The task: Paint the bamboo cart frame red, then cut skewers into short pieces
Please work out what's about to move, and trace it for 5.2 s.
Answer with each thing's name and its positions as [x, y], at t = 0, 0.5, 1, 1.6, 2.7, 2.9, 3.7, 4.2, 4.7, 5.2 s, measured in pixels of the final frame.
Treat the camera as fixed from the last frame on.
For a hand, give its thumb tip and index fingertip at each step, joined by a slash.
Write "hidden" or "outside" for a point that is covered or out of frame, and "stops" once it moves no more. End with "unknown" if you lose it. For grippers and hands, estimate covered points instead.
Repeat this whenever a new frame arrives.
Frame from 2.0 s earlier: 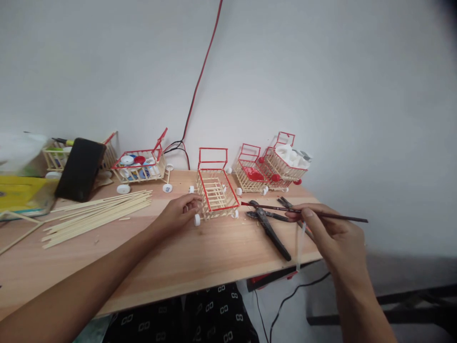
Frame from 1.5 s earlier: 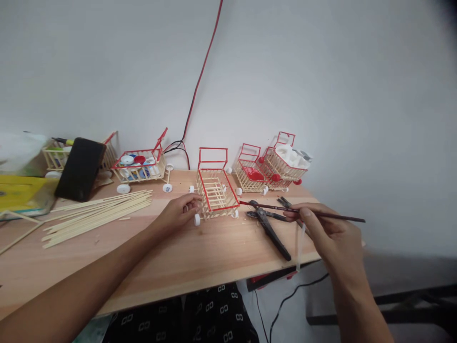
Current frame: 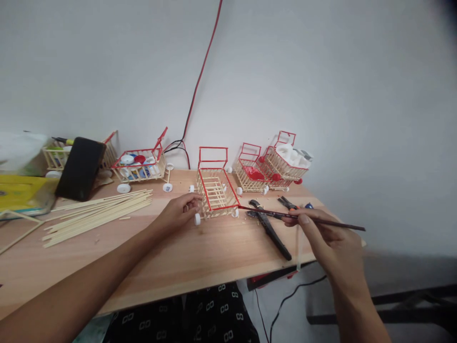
thin dark paintbrush: [301, 218] [302, 219] [301, 218] [295, 211] [284, 205] [292, 213] [303, 224] [300, 209] [303, 209] [270, 212]
right hand: [299, 218]/[291, 216] [299, 220]/[291, 215] [300, 218]/[291, 215] [291, 212]/[283, 208] [281, 209]/[272, 203] [287, 217]/[278, 210] [298, 227]/[287, 220] [300, 208]/[291, 211] [302, 208]/[293, 207] [275, 211]/[267, 209]

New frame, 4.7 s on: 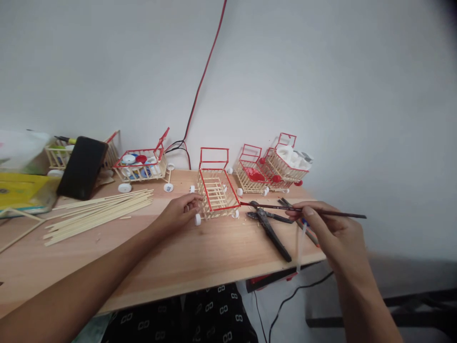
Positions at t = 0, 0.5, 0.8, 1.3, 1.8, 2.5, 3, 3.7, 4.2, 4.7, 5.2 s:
thin dark paintbrush: [303, 210] [272, 212] [272, 213] [332, 166] [273, 157] [267, 159] [262, 161] stops
empty bamboo cart with red rim and white wheels: [217, 191] [217, 191] [217, 191] [217, 191] [217, 191] [217, 191] [217, 191] [219, 186] [222, 170] stops
left hand: [200, 207]/[204, 202] [200, 208]/[204, 202] [199, 208]/[204, 202] [199, 207]/[203, 200] [200, 204]/[203, 201] [198, 202]/[201, 200] [189, 196]/[194, 194] [202, 198]/[205, 194] [213, 179]/[213, 176] [216, 179]/[218, 175] [211, 179]/[213, 173]
right hand: [303, 209]/[294, 208] [276, 212]/[268, 209] [277, 211]/[268, 209] [335, 163]/[326, 165] [277, 149]/[274, 158] unknown

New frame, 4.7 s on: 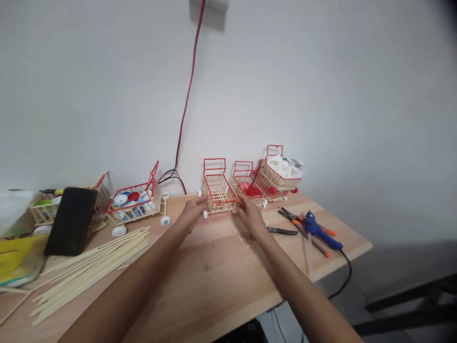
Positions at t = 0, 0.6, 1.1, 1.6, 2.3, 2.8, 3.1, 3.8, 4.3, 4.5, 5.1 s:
black pipe cutter: [271, 233] [271, 233] [271, 233] [272, 239] [277, 229] [268, 234] [264, 238] [264, 246] [364, 227] [365, 227] [337, 222]
small pile of bamboo offcuts: [239, 234] [239, 234] [239, 234] [239, 234] [239, 234] hidden hidden hidden [265, 226] hidden hidden
left hand: [214, 205]/[215, 199] [209, 206]/[210, 197] [195, 228]/[206, 222] [226, 228]/[236, 221] [235, 220]/[236, 211] [239, 224]/[238, 219] [241, 225]/[244, 220] [239, 233]/[239, 235] [263, 222]/[264, 219] [279, 227]/[276, 220] [251, 229]/[249, 231]
right hand: [238, 208]/[235, 196] [213, 237]/[206, 234] [263, 233]/[257, 231] [280, 257]/[284, 257] [304, 245]/[307, 258] [289, 250]/[283, 260] [286, 252]/[280, 264] [287, 258]/[287, 276] [374, 256]/[378, 263] [376, 257]/[382, 271] [346, 247]/[346, 249]

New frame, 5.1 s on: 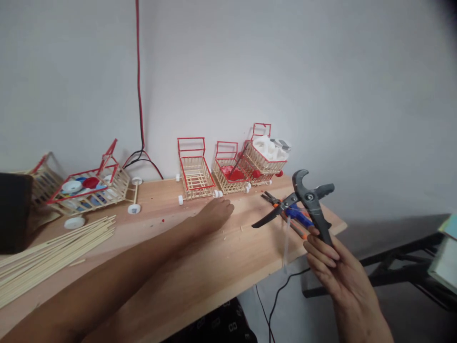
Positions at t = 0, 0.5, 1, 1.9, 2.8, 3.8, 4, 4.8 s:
black pipe cutter: [314, 208] [295, 202] [266, 208] [243, 221] [242, 226] stops
small pile of bamboo offcuts: hidden hidden hidden hidden [173, 254] hidden hidden outside
left hand: [229, 215]/[227, 217] [236, 229]/[236, 214] [217, 242]/[219, 247] [184, 245]/[193, 237] [161, 273]/[166, 243] [184, 337]/[195, 328] outside [187, 340]/outside
right hand: [320, 234]/[319, 235] [312, 219]/[310, 232] [283, 222]/[278, 227] [256, 235]/[255, 235] [206, 262]/[207, 243] [177, 321]/[159, 297] outside outside

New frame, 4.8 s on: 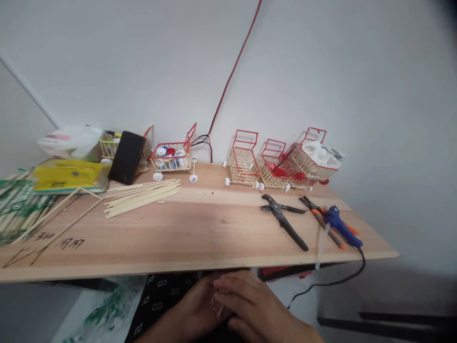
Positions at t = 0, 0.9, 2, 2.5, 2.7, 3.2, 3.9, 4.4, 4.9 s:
small pile of bamboo offcuts: [217, 307] [131, 304] hidden hidden hidden hidden hidden hidden hidden
short bamboo piece: [161, 202] [161, 202] [161, 202] [161, 202] [161, 202] [161, 202] [153, 220] [144, 240] hidden
left hand: [229, 275]/[232, 277] [144, 283]/[132, 292] unknown
right hand: [231, 315]/[213, 287] [203, 259]/[191, 257] [206, 250]/[197, 249] [206, 250]/[198, 248] [206, 250]/[198, 249] [205, 250]/[196, 248] [206, 201]/[200, 201] [208, 207]/[202, 210] [209, 205]/[202, 207]

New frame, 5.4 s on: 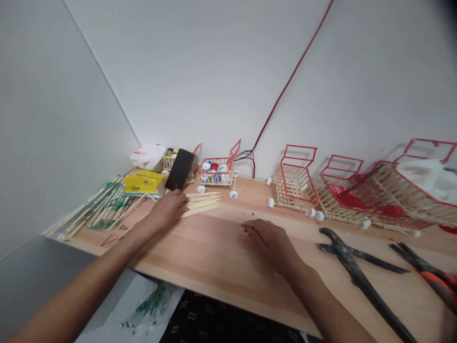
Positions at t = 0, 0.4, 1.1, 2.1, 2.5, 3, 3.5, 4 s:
bamboo skewer: hidden [190, 221] [262, 215] [254, 202] [248, 195] [248, 198] [251, 202] [251, 204]
bamboo skewer: hidden [191, 219] [265, 217] [257, 203] [252, 195] [252, 195] [336, 201] [325, 201]
left hand: [186, 206]/[186, 207] [184, 206]/[184, 210] [265, 223]/[258, 225] [265, 214]/[264, 221] [259, 211]/[255, 220] [259, 210]/[256, 216] [261, 214]/[257, 223] [261, 216]/[256, 224]
right hand: [250, 229]/[243, 227] [248, 231]/[241, 228] [263, 211]/[256, 209] [263, 213]/[258, 215] [253, 222]/[251, 227] [258, 223]/[255, 229] [336, 221]/[339, 239] [330, 209]/[337, 227]

